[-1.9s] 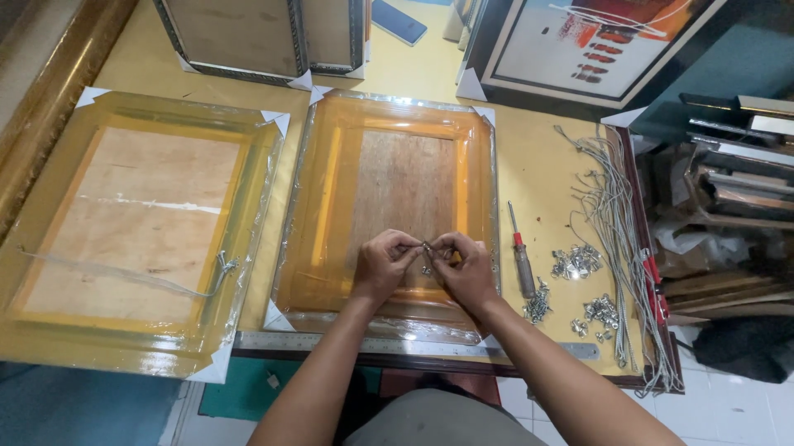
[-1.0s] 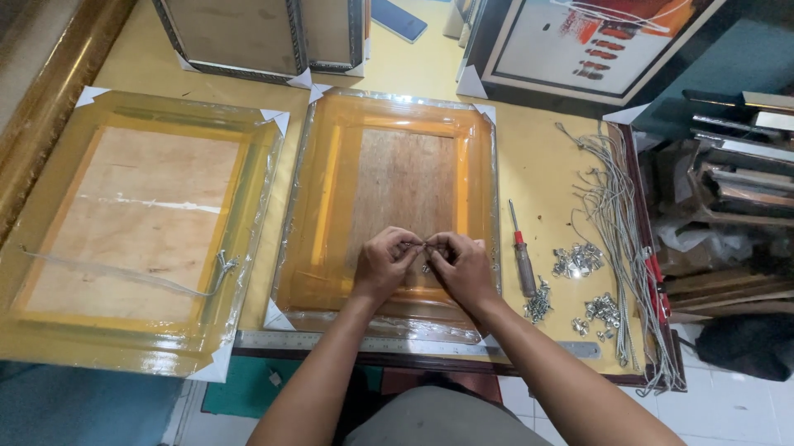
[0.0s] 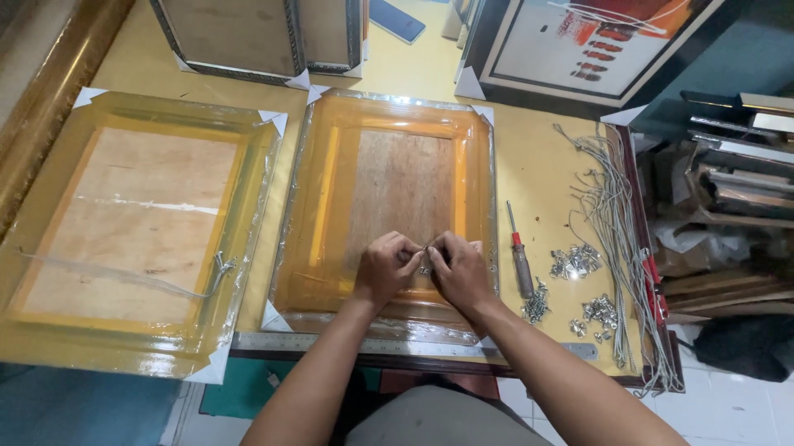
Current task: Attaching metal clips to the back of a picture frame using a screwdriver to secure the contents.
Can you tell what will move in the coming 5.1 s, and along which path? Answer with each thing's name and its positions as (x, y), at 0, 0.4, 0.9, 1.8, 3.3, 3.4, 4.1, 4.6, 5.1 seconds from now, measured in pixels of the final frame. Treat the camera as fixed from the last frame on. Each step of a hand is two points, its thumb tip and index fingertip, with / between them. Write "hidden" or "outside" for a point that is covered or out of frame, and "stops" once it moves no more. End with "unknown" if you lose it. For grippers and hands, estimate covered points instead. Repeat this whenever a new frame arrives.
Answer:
small dark screw: (421, 250) (394, 226) (402, 232) (421, 250) stops
small metal clip: (427, 250) (407, 246) (407, 246) (428, 253) stops
left hand: (422, 254)/(420, 253) (387, 231)/(393, 230) (395, 234)/(398, 234) (414, 251)/(416, 247) (414, 251)/(417, 250) (412, 253)/(417, 252) (419, 253)/(421, 252) stops
right hand: (429, 253)/(432, 254) (429, 247)/(431, 243) (409, 252)/(416, 252) (432, 258)/(440, 244) (419, 261)/(423, 248) (419, 262)/(422, 251) (417, 262)/(424, 247) (417, 263)/(420, 252) (418, 260)/(425, 247)

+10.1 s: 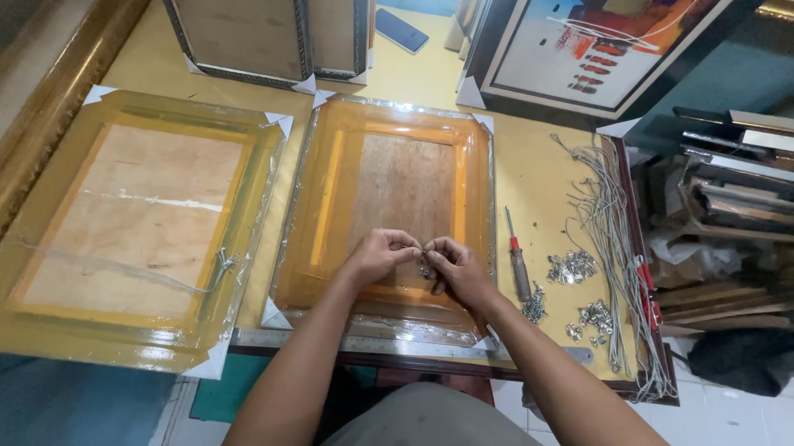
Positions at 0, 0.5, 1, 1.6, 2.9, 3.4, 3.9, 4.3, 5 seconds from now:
small dark screw: (421, 250) (419, 248) (402, 228) (409, 235) (416, 242) (418, 246) stops
small metal clip: (426, 251) (425, 249) (406, 242) (426, 237) (424, 245) (424, 247) stops
left hand: (421, 256)/(425, 249) (416, 251)/(421, 246) (399, 232)/(400, 227) (406, 237)/(408, 232) (414, 244)/(417, 242) (416, 247)/(420, 243) (417, 251)/(421, 249) stops
right hand: (430, 253)/(424, 253) (429, 253)/(425, 253) (401, 244)/(404, 242) (428, 238)/(425, 239) (429, 253)/(429, 239) (425, 255)/(426, 243) (419, 258)/(420, 249) (430, 253)/(420, 242) (423, 257)/(420, 255)

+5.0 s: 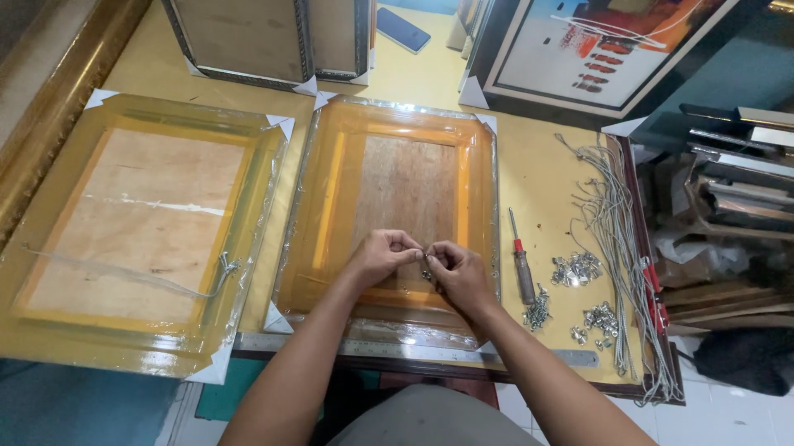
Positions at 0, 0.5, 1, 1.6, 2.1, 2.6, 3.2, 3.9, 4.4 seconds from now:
small dark screw: (423, 253) (425, 252) (421, 252) (423, 250) (423, 250) (413, 247) (435, 246) (545, 295) (536, 291)
left hand: (424, 256)/(425, 249) (429, 265)/(426, 247) (422, 261)/(422, 251) (423, 253)/(425, 249) (420, 254)/(421, 247) (410, 253)/(412, 246) (430, 251)/(438, 241) (547, 297)/(547, 299) (534, 295)/(533, 295)
right hand: (426, 260)/(423, 258) (430, 257)/(428, 256) (425, 258)/(425, 257) (427, 254)/(425, 253) (427, 253)/(426, 254) (462, 241)/(456, 244) (609, 268)/(596, 270) (555, 310)/(557, 298) (584, 299)/(583, 299)

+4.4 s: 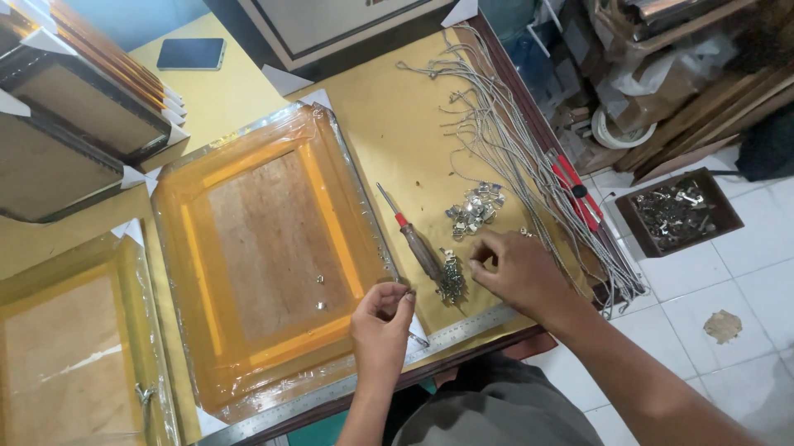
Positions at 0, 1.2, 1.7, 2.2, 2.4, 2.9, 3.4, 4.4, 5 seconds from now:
small dark screw: (411, 290) (351, 303) (354, 296) (353, 291) (359, 290) (369, 292) (359, 290) (362, 294) (368, 295)
small metal clip: (473, 263) (362, 302) (362, 295) (369, 286) (376, 283) (378, 290) (366, 289) (368, 293) (373, 294)
left hand: (410, 295)/(410, 295) (354, 312)/(357, 307) (358, 302)/(360, 302) (359, 299)/(352, 297) (361, 295)/(356, 297) (370, 297)/(362, 303) (358, 294)/(353, 300) (365, 298)/(357, 307) (371, 298)/(362, 308)
right hand: (470, 266)/(471, 265) (365, 306)/(364, 295) (361, 297)/(362, 290) (371, 287)/(371, 286) (378, 285)/(378, 282) (379, 280)/(379, 296) (365, 279)/(376, 310) (364, 287)/(375, 301) (369, 289)/(380, 302)

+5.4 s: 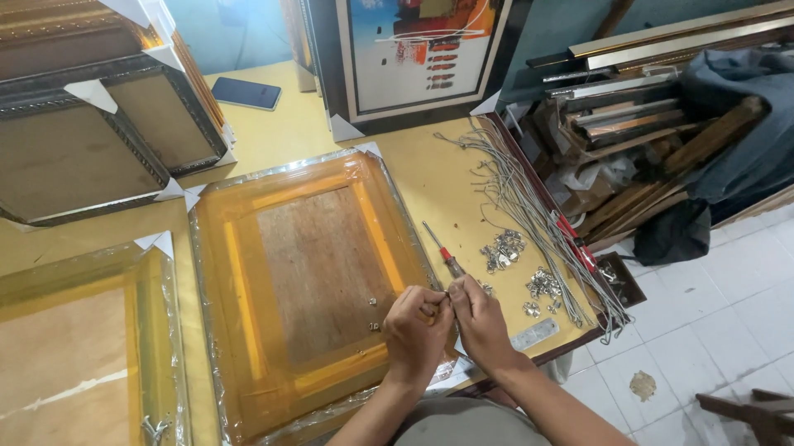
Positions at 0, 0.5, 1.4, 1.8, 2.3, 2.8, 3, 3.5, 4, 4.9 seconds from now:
screwdriver with red collar: (454, 266) (454, 266) (454, 266) (454, 266) (454, 266) (462, 258) (479, 246) (481, 258) (472, 264) (454, 268)
small dark screw: (445, 294) (444, 296) (430, 298) (430, 298) (424, 311) (429, 294) (430, 287) (434, 272) (432, 277) (432, 283)
small metal clip: (448, 294) (446, 296) (434, 299) (434, 297) (429, 312) (431, 295) (432, 289) (433, 274) (431, 279) (433, 285)
left hand: (447, 297)/(441, 307) (444, 302)/(440, 305) (431, 301)/(431, 296) (431, 305)/(429, 293) (424, 317)/(422, 302) (419, 271)/(424, 269) (423, 268)/(423, 263) (428, 273)/(429, 269) (429, 276)/(427, 274) (437, 280)/(419, 275)
right hand: (452, 286)/(448, 303) (449, 287)/(447, 304) (436, 306)/(438, 307) (434, 308)/(439, 307) (434, 313)/(437, 315) (466, 275)/(472, 265) (491, 264)/(489, 251) (498, 268)/(491, 252) (489, 263)/(479, 252) (465, 268)/(454, 266)

